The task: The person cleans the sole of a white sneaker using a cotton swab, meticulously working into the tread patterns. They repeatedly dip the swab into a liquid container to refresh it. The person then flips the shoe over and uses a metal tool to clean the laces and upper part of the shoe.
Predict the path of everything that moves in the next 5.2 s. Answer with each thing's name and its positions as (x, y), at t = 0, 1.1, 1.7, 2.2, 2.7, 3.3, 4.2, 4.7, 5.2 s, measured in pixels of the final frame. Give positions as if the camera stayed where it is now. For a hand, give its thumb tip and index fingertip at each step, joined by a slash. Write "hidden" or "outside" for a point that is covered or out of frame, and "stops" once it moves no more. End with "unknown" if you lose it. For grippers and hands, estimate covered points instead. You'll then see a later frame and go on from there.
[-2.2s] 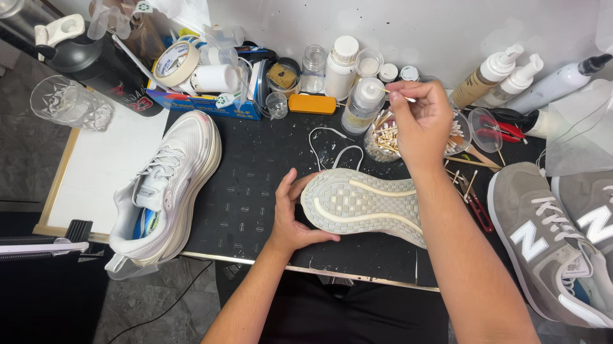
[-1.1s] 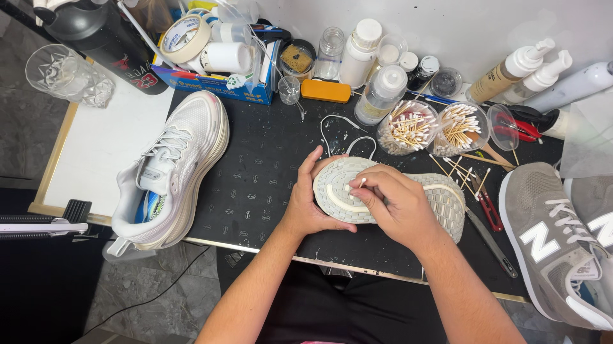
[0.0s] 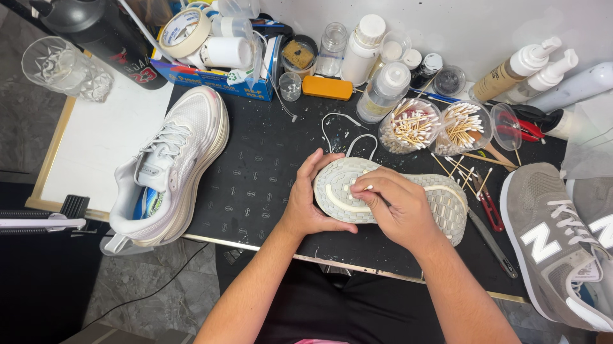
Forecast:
wooden cotton swab: (361, 189) (375, 203) (377, 198) (367, 199) (369, 200) (374, 201) (376, 204) (372, 197) (429, 134)
right hand: (359, 193)/(358, 188) (361, 203)/(377, 207) (363, 197)/(379, 202) (358, 200)/(369, 199) (361, 200)/(364, 198) (369, 203)/(372, 200) (369, 204)/(377, 206) (365, 200)/(371, 199) (415, 136)/(420, 132)

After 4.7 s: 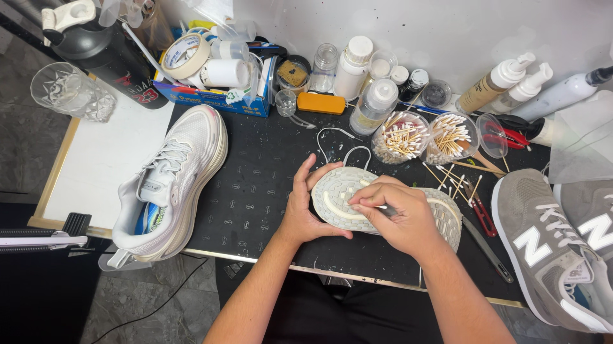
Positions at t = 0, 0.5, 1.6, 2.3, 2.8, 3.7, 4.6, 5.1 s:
wooden cotton swab: (369, 205) (421, 144) hidden hidden hidden hidden hidden hidden
wooden cotton swab: hidden hidden (457, 193) (424, 91) (409, 91) (358, 189) (355, 193) (413, 88)
right hand: (362, 209)/(368, 207) (407, 147)/(412, 142) (466, 194)/(459, 189) (425, 95)/(434, 92) (407, 91)/(419, 93) (352, 195)/(363, 187) (349, 197)/(351, 190) (409, 89)/(416, 85)

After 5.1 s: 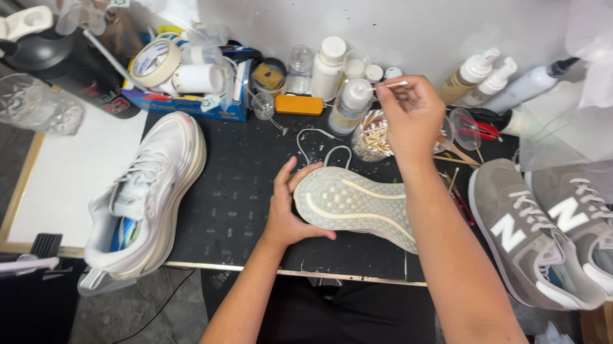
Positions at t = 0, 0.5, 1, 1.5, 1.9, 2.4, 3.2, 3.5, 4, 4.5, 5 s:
white sneaker with grey treaded sole: (366, 205) (313, 209) (373, 211) (376, 211) (374, 205) (378, 206) (375, 206) (377, 204) stops
wooden cotton swab: (387, 86) (307, 84) (353, 174) (348, 193) (346, 190) (363, 183) (396, 105) (364, 187) (356, 195) (360, 195) (359, 192)
left hand: (337, 238)/(293, 157) (281, 255)/(239, 173) (320, 226)/(314, 163) (332, 234)/(331, 167) (333, 233)/(329, 163) (335, 235)/(333, 163) stops
right hand: (383, 87)/(389, 83) (297, 90)/(301, 86) (345, 185)/(348, 174) (343, 198)/(344, 193) (340, 196)/(340, 191) (353, 183)/(357, 180) (382, 111)/(390, 107) (356, 193)/(360, 186) (347, 197)/(361, 198) (349, 196)/(366, 196) (349, 195)/(362, 193)

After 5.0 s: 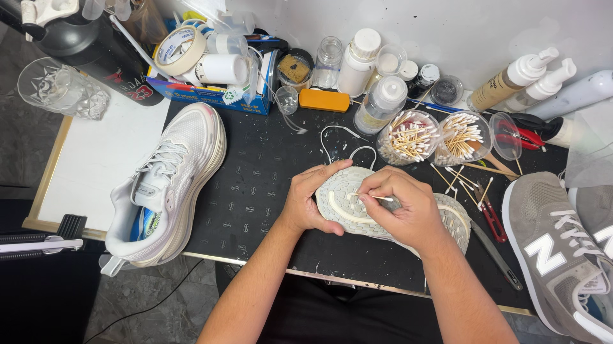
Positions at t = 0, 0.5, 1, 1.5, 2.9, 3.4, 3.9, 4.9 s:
wooden cotton swab: (372, 197) (368, 201) (369, 201) (368, 200) (361, 192) (362, 192) (384, 180) (375, 188)
right hand: (361, 199)/(374, 199) (358, 203)/(369, 201) (362, 203)/(369, 200) (361, 201)/(369, 201) (358, 195)/(358, 188) (358, 195)/(358, 189) (373, 183)/(379, 178) (367, 193)/(370, 188)

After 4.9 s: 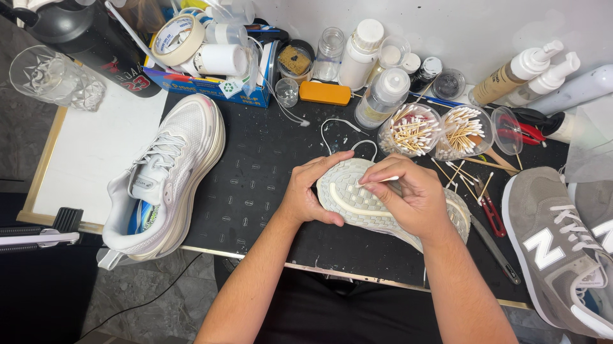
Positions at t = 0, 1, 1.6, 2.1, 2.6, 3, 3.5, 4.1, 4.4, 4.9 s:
wooden cotton swab: (377, 182) (424, 80) (376, 190) (371, 192) stops
right hand: (369, 187)/(372, 181) (412, 78)/(419, 77) (368, 194)/(373, 189) (362, 192)/(369, 189) (363, 193)/(365, 190) (362, 198)/(359, 191) (366, 195)/(363, 193) stops

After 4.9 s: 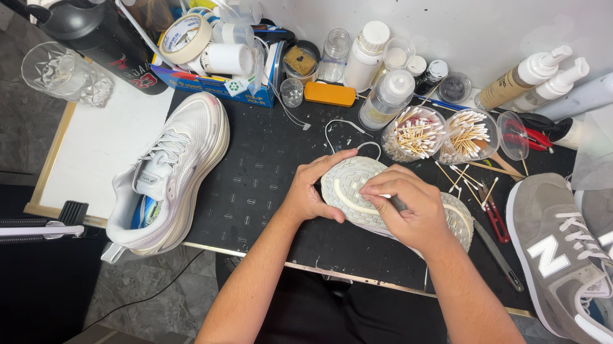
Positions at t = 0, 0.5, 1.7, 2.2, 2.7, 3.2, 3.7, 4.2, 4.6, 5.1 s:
wooden cotton swab: (376, 195) (382, 188) (421, 83) (384, 164) (373, 175) (375, 186) (362, 185) (364, 182) stops
left hand: (344, 226)/(352, 152) (345, 227)/(352, 151) (339, 232)/(355, 149) (340, 232)/(358, 155) (340, 232)/(358, 155) (341, 228)/(357, 152) (341, 225)/(355, 151) (343, 224)/(356, 151) (344, 222)/(356, 148) (353, 214)/(350, 155)
right hand: (368, 195)/(371, 193) (367, 191)/(373, 190) (416, 81)/(418, 77) (377, 171)/(382, 164) (367, 178)/(371, 176) (368, 192)/(370, 186) (357, 187)/(358, 183) (364, 185)/(360, 182) (362, 187)/(360, 184) (362, 182)/(360, 179)

